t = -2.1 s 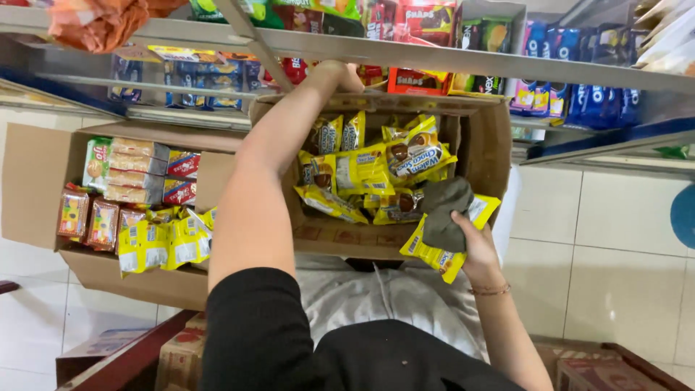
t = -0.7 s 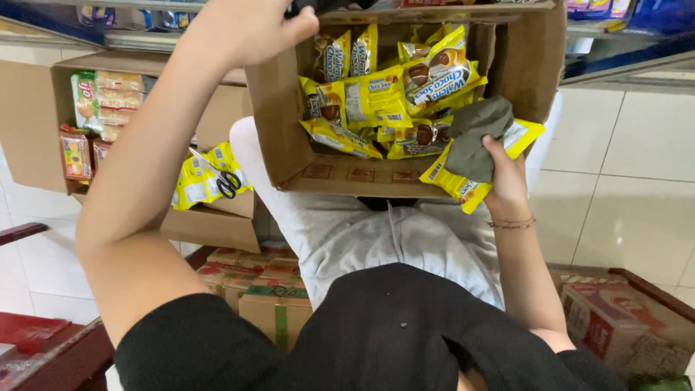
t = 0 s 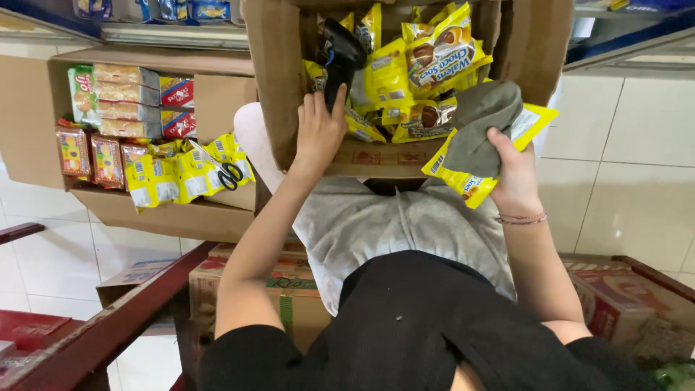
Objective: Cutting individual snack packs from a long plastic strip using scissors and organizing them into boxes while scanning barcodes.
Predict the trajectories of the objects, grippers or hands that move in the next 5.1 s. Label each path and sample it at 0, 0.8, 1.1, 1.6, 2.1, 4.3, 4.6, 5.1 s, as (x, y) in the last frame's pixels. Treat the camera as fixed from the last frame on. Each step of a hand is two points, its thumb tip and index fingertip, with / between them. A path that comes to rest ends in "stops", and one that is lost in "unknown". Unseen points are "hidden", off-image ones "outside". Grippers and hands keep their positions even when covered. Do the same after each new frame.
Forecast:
yellow Walens Choco Soes snack pack: (486, 165) (472, 152) (512, 107) (452, 166) (447, 132) (479, 101) (476, 121) (444, 127)
grey cloth: (482, 125) (430, 109) (401, 164) (401, 128) (407, 130) (375, 115) stops
orange checked cloth: hidden hidden hidden hidden hidden (125, 21) (423, 126) (382, 101)
black barcode scanner: (340, 56) (323, 58) stops
left hand: (335, 113)/(339, 82) (453, 164)/(471, 127) (412, 197)/(433, 187) (410, 176)/(425, 151) (452, 164)/(412, 97) outside (359, 178)/(352, 125) (412, 134)/(390, 88)
right hand: (492, 132)/(496, 108) (494, 135)/(463, 104) (580, 118)/(557, 62) (465, 169)/(450, 145) (470, 101)/(471, 97) (536, 87)/(485, 67) (478, 126)/(448, 100) (463, 142)/(428, 119)

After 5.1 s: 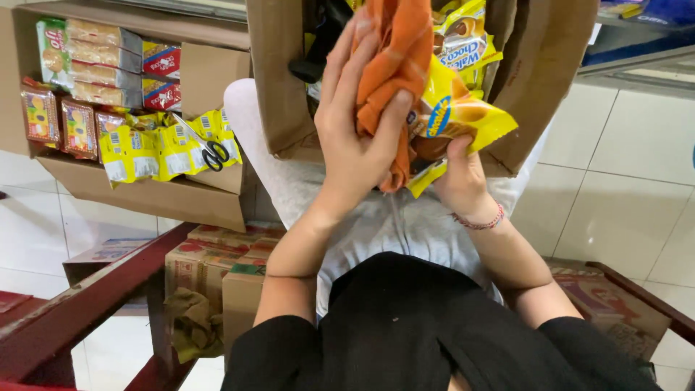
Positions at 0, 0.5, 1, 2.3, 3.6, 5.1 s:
yellow Walens Choco Soes snack pack: (451, 117) (468, 90) (491, 114) (514, 126) (501, 121) (480, 89)
orange checked cloth: (393, 81) (356, 97) (426, 119) (489, 30) stops
black barcode scanner: (323, 41) (323, 41) (323, 41) (323, 41) (454, 217) hidden
left hand: (421, 121)/(404, 67) (353, 144)/(330, 115) (455, 216)/(413, 143) (411, 41)/outside (386, 257)/(401, 207) (439, 86)/(438, 26)
right hand: (469, 135)/(433, 108) (520, 96)/(485, 63) (485, 95)/(460, 75) (522, 161)/(526, 120) (539, 140)/(515, 95) (581, 100)/(540, 27)

